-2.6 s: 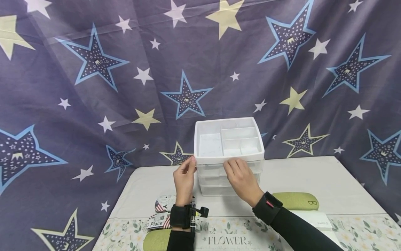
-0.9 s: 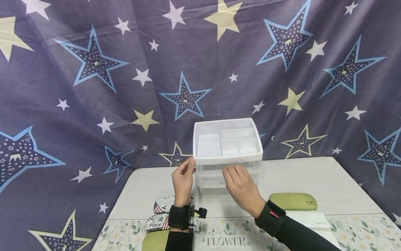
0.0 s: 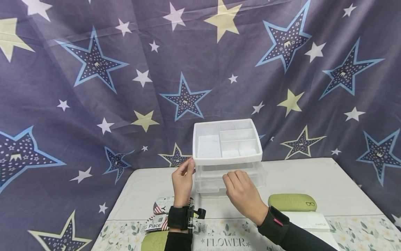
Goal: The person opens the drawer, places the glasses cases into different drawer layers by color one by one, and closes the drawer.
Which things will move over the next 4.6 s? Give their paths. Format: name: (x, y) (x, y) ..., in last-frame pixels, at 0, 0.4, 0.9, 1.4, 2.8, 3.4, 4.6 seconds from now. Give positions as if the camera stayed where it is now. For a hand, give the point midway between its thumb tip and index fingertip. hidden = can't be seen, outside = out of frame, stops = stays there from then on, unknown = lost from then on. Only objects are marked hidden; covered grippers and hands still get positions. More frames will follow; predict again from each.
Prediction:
clear plastic drawer: (229, 176) (229, 178) (230, 178) (230, 180) (230, 184) stops
right hand: (222, 179) (221, 181) (222, 184) (221, 187) (222, 194) (222, 196) (237, 231)

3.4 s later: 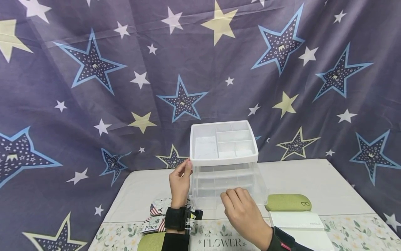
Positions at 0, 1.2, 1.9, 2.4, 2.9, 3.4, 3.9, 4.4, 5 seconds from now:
white glasses case: (306, 241) (306, 241) (306, 241) (304, 242) (305, 242) (305, 242) (305, 231) (307, 198) (295, 165)
right hand: (219, 196) (234, 231) (258, 240) (273, 241) (280, 241) (281, 241) (287, 228) (289, 195) (279, 164)

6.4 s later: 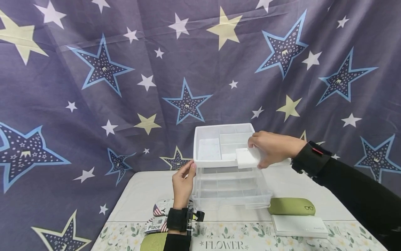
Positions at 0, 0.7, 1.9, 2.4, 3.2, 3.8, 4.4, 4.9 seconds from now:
white glasses case: (260, 157) (242, 165) (238, 183) (238, 187) (238, 188) (238, 188) (237, 186) (237, 181)
right hand: (247, 158) (228, 165) (224, 184) (224, 187) (234, 191) (242, 193) (240, 190) (239, 184)

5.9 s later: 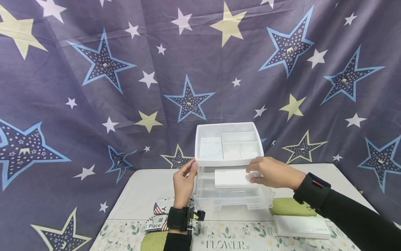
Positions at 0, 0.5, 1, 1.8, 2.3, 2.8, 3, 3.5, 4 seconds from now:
white glasses case: (302, 227) (302, 227) (302, 227) (302, 227) (302, 226) (302, 229) (303, 228) (301, 224) (302, 203)
right hand: (241, 177) (259, 170) (272, 185) (278, 219) (281, 226) (283, 228) (283, 228) (282, 224) (284, 203)

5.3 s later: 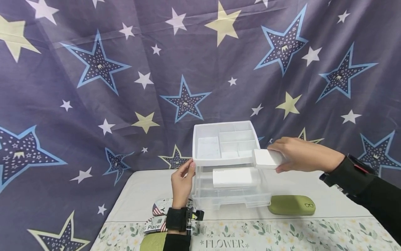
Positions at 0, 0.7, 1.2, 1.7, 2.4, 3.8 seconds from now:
white glasses case: (278, 160) (250, 164) (239, 171) (238, 181) (239, 185) (239, 184)
right hand: (264, 163) (237, 163) (223, 172) (226, 184) (222, 183) (220, 186)

